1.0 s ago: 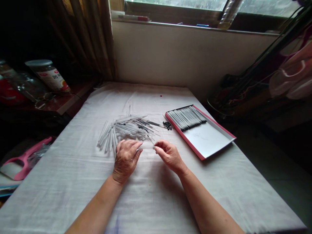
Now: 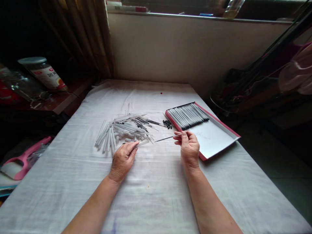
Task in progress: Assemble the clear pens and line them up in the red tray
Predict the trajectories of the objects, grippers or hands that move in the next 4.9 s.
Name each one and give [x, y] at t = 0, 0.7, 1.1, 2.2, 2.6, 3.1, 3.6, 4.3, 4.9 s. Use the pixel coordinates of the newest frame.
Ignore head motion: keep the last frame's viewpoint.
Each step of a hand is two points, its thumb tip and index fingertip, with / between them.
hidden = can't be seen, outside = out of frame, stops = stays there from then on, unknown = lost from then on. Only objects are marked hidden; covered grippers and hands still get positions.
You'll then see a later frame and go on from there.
clear pen barrel: [140, 144] [143, 148] [145, 150] [117, 138] [134, 142] [152, 131] [156, 132] stops
thin black ink refill: [167, 138] [153, 143] hidden hidden hidden hidden hidden hidden hidden
small black pen tip: [124, 143] [124, 143] [124, 143] [124, 144] [142, 147] [170, 128] [168, 129] [166, 129] [164, 129]
left hand: [136, 148]/[139, 143] [140, 151]/[144, 145] [143, 154]/[145, 149] [117, 139]/[117, 135] [133, 148]/[132, 141] [150, 135]/[153, 130] [152, 136]/[156, 132] stops
right hand: [184, 131]/[182, 132] [170, 135]/[169, 136] [157, 145]/[153, 143] [123, 145]/[122, 142] [142, 148]/[140, 147] [171, 128]/[169, 127] [169, 128]/[169, 128] [166, 129]/[165, 128] [164, 129]/[164, 130]

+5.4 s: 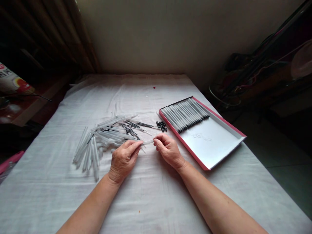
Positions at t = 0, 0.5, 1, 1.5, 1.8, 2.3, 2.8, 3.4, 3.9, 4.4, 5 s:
clear pen barrel: [145, 143] [146, 142] [147, 143] [147, 143] [150, 147] [150, 149] [151, 150] [150, 148] [148, 148] [146, 151] [144, 151]
small black pen tip: [156, 139] [157, 140] [156, 142] hidden hidden hidden [163, 146] [162, 145] hidden hidden hidden
left hand: [139, 147]/[143, 142] [141, 147]/[145, 142] [141, 148]/[144, 142] [141, 147]/[143, 141] [138, 152]/[136, 153] [137, 153]/[136, 160] [138, 154]/[138, 159] [138, 155]/[138, 155] [123, 154]/[122, 151] [120, 153]/[121, 149] [130, 156]/[130, 153]
right hand: [154, 140]/[153, 142] [158, 137]/[155, 137] [156, 138]/[156, 145] [155, 139]/[156, 144] [164, 142]/[164, 147] [164, 142]/[164, 148] [163, 143]/[163, 147] [162, 142]/[161, 145] [159, 147]/[159, 147] [159, 148]/[158, 149] [159, 148]/[158, 150]

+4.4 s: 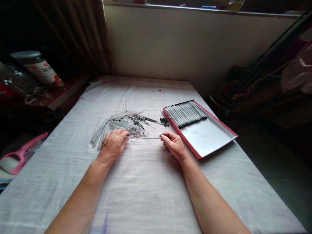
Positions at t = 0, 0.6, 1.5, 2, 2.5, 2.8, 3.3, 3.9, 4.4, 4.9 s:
clear pen barrel: [150, 138] [149, 138] [151, 141] [149, 137] [187, 110] [182, 112] [174, 113] hidden hidden hidden
clear pen barrel: hidden hidden hidden hidden hidden hidden hidden [136, 112] [142, 115] [135, 142]
left hand: [129, 138]/[129, 136] [137, 141]/[137, 139] [142, 144]/[145, 142] [138, 138]/[139, 130] [138, 137]/[140, 132] [139, 137]/[140, 133] [139, 137]/[141, 133] [137, 135]/[141, 139] [138, 136]/[140, 132] [135, 133]/[137, 136]
right hand: [161, 136]/[160, 138] [161, 136]/[160, 139] [159, 140]/[157, 141] [159, 140]/[157, 141] [189, 112]/[188, 115] [185, 116]/[184, 117] [176, 111]/[175, 111] [141, 114]/[140, 111] [149, 120]/[148, 120] [155, 129]/[154, 126]

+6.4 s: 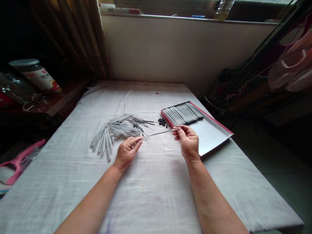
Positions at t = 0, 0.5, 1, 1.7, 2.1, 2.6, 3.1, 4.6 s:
clear pen barrel: [141, 138] [141, 141] [142, 139] [142, 140] [146, 142] [148, 143] [149, 144] [152, 141]
thin black ink refill: [162, 133] [159, 135] [147, 137] hidden hidden hidden hidden hidden
small black pen tip: [167, 126] [167, 126] [167, 126] [165, 126] [157, 141] [157, 141] hidden [164, 139]
left hand: [141, 142]/[143, 139] [141, 144]/[144, 139] [142, 144]/[144, 140] [142, 144]/[143, 140] [144, 146]/[146, 142] [145, 147]/[147, 144] [146, 148]/[148, 144] [140, 144]/[142, 142]
right hand: [178, 127]/[178, 127] [175, 128]/[175, 128] [151, 141]/[149, 131] [166, 129]/[167, 128] [159, 141]/[156, 140] [157, 143]/[153, 140] [157, 142]/[155, 146] [165, 137]/[165, 143]

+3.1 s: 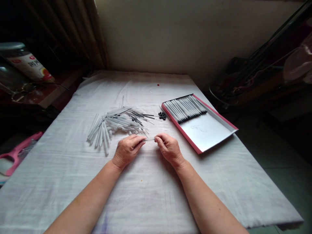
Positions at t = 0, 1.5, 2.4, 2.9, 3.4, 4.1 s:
left hand: [144, 143]/[147, 139] [139, 139]/[140, 137] [138, 139]/[140, 137] [138, 139]/[140, 137] [139, 138]/[140, 136] [116, 131]/[112, 126]
right hand: [156, 137]/[154, 141] [165, 131]/[164, 138] [165, 133]/[164, 134] [164, 133]/[163, 133] [164, 132]/[164, 136] [161, 136]/[159, 136]

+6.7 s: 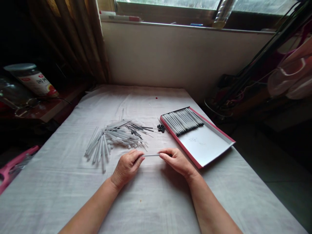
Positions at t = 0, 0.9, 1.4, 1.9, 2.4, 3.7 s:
clear pen barrel: [151, 155] [182, 118] [183, 115] hidden hidden hidden
clear pen barrel: hidden hidden hidden hidden [123, 123] [126, 142]
left hand: [144, 157]/[145, 157] [141, 152]/[144, 150] [140, 152]/[143, 150] [123, 142]/[126, 152] [125, 142]/[128, 151] [126, 141]/[129, 142]
right hand: [159, 155]/[155, 156] [185, 120]/[184, 122] [185, 119]/[186, 118] [135, 120]/[134, 117] [129, 122]/[130, 122] [153, 139]/[153, 138]

